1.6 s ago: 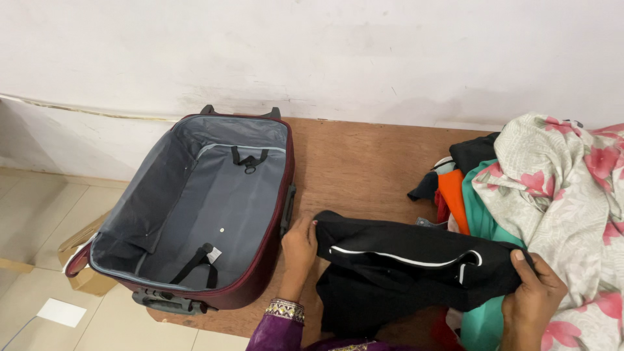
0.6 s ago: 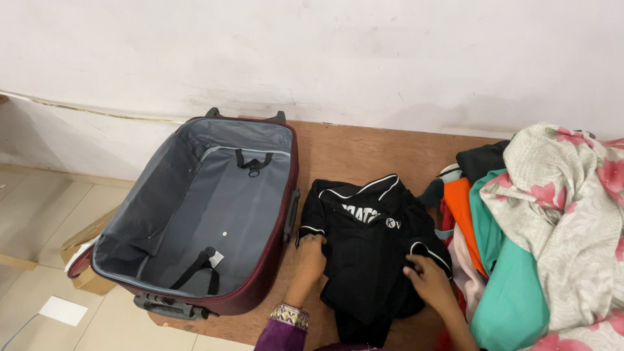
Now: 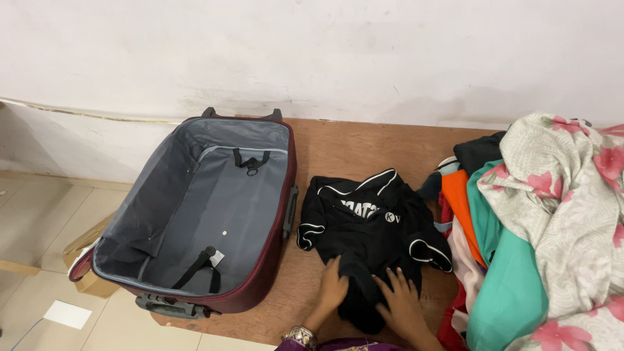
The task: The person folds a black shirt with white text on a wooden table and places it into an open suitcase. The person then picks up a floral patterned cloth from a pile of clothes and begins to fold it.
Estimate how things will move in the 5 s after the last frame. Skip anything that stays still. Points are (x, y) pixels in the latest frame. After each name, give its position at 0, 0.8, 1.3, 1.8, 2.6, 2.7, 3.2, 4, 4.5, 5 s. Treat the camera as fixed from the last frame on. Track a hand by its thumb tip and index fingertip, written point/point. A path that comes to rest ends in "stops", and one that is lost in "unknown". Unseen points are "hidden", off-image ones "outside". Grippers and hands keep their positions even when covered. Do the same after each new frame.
black polo shirt with white text: (369, 244) (371, 230) (378, 245) (371, 261) (364, 268) (364, 267) (364, 264) (365, 243) (361, 247) (360, 247)
left hand: (343, 276)/(340, 255) (348, 256)/(334, 241) (289, 236)/(287, 226) (345, 264)/(342, 239) (337, 277)/(333, 274) (340, 249)/(340, 245) (344, 222)/(334, 200) (348, 198)/(346, 188) (350, 242)/(342, 224) (350, 251)/(351, 238)
right hand: (375, 307)/(378, 273) (395, 263)/(410, 238) (493, 261)/(492, 250) (399, 272)/(401, 251) (385, 280)/(388, 272) (388, 252)/(392, 236) (388, 225)/(415, 211) (384, 204)/(394, 192) (365, 242)/(377, 221) (359, 251)/(370, 226)

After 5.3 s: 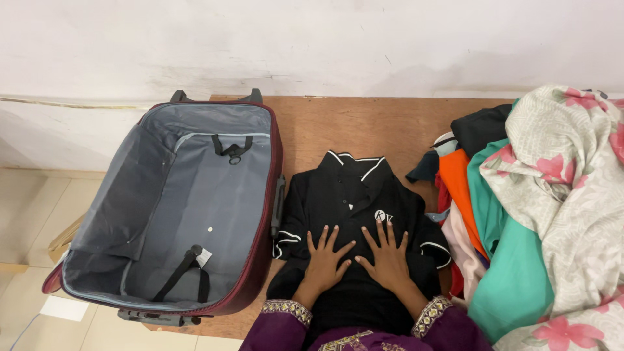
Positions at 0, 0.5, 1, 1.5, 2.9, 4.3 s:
black polo shirt with white text: (357, 242) (358, 241) (356, 253) (360, 262) stops
left hand: (350, 261)/(354, 242) (353, 250)/(350, 245) (364, 284)/(357, 278) (347, 216)/(346, 215) stops
right hand: (356, 258)/(364, 227) (366, 236)/(373, 228) (363, 252)/(369, 243) (364, 233)/(378, 221) (360, 220)/(364, 216) (353, 223)/(355, 220)

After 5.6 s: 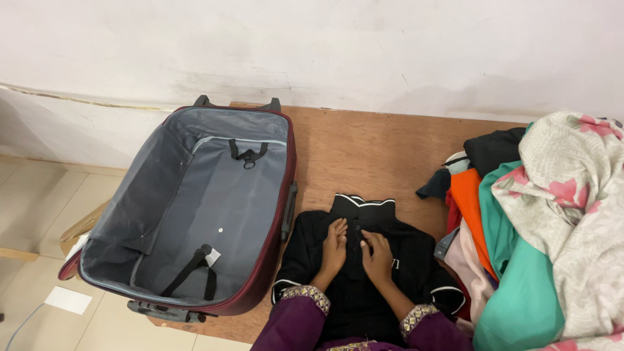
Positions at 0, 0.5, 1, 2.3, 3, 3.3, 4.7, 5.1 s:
left hand: (346, 235)/(343, 217) (353, 247)/(347, 218) (349, 260)/(347, 254) (354, 243)/(354, 244) (357, 241)/(351, 243) (353, 242)/(349, 241) (352, 265)/(351, 252) (352, 271)/(346, 248)
right hand: (361, 244)/(364, 232) (357, 251)/(367, 222) (353, 249)/(364, 241) (361, 245)/(362, 244) (358, 248)/(360, 245) (358, 248)/(359, 245) (355, 266)/(363, 258) (368, 265)/(373, 253)

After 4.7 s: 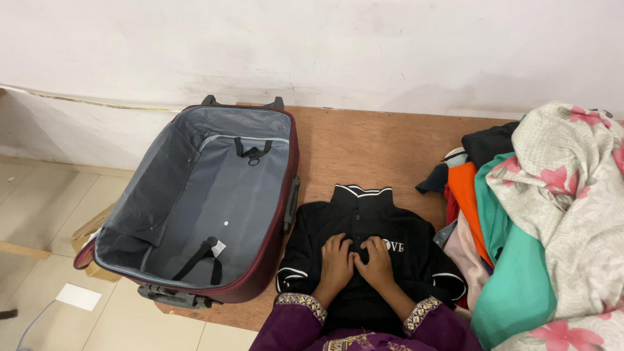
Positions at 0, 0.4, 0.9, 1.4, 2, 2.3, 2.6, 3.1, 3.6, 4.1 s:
black polo shirt with white text: (361, 263) (363, 261) (367, 261) (381, 268) (382, 273) (388, 274) (456, 250) (430, 286) (393, 230) (361, 228)
left hand: (351, 253)/(351, 241) (351, 259)/(345, 237) (302, 244)/(301, 225) (362, 247)/(364, 241) (345, 238)/(350, 228) (376, 250)/(383, 244) (314, 186)/(320, 186) (159, 292)/(152, 277) (300, 116)/(296, 121) (351, 221)/(345, 199)
right hand: (354, 254)/(362, 246) (366, 254)/(371, 243) (429, 244)/(429, 229) (376, 239)/(371, 241) (385, 231)/(373, 221) (421, 229)/(405, 215) outside/(610, 195) (615, 208)/(606, 188) (544, 161)/(539, 150) (383, 235)/(383, 209)

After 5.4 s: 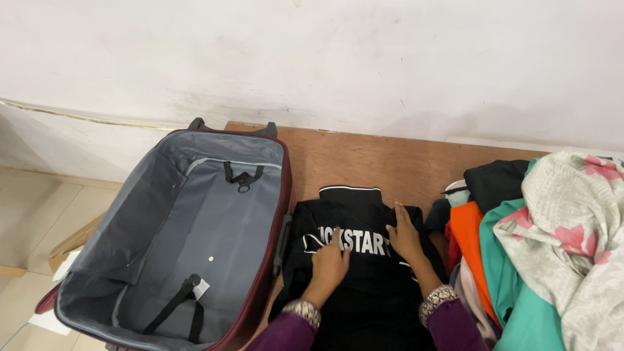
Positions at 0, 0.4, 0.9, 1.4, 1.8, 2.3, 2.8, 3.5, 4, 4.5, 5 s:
black polo shirt with white text: (359, 268) (362, 261) (364, 241) (359, 252) (358, 257) (348, 258) (342, 260) (352, 271) (352, 280) (356, 286) (351, 299)
left hand: (348, 251)/(331, 226) (308, 203)/(293, 188) (339, 208)/(331, 191) (325, 242)/(312, 222) (351, 268)/(339, 240) (351, 276)/(336, 255) (378, 347)/(367, 323) outside/(372, 349) outside/(322, 337) outside/(300, 350) (336, 350)/(337, 338)
right hand: (388, 224)/(397, 200) (387, 214)/(389, 211) (396, 211)/(403, 196) (406, 247)/(408, 233) (425, 243)/(430, 236) (429, 246)/(447, 236) (439, 241)/(456, 231) (422, 301)/(420, 300) outside outside outside

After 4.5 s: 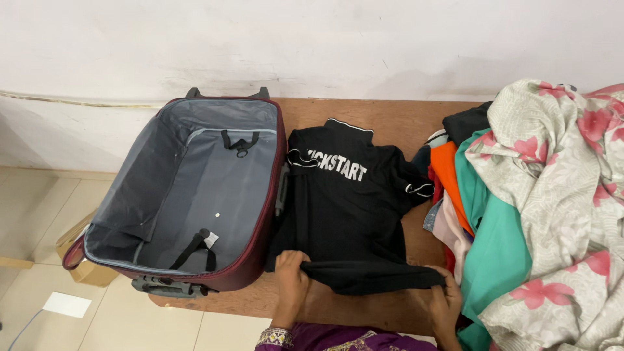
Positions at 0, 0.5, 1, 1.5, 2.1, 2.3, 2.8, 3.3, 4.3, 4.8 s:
black polo shirt with white text: (349, 213) (346, 225) (346, 221) (343, 216) (333, 204) (336, 202) (342, 206) (332, 213) (338, 212) (333, 215)
left hand: (299, 268)/(306, 263) (336, 267)/(336, 258) (345, 299)/(343, 253) (400, 255)/(386, 237) (361, 264)/(356, 258) (363, 254)/(361, 242) (376, 269)/(377, 255) (335, 247)/(322, 237) (384, 230)/(378, 234) (386, 232)/(381, 233)
right hand: (434, 282)/(429, 270) (390, 283)/(388, 271) (390, 262)/(397, 251) (413, 197)/(420, 183) (412, 183)/(418, 176) (404, 201)/(417, 195) (423, 199)/(425, 184) (412, 213)/(414, 209) (390, 242)/(398, 221) (387, 239)/(390, 229)

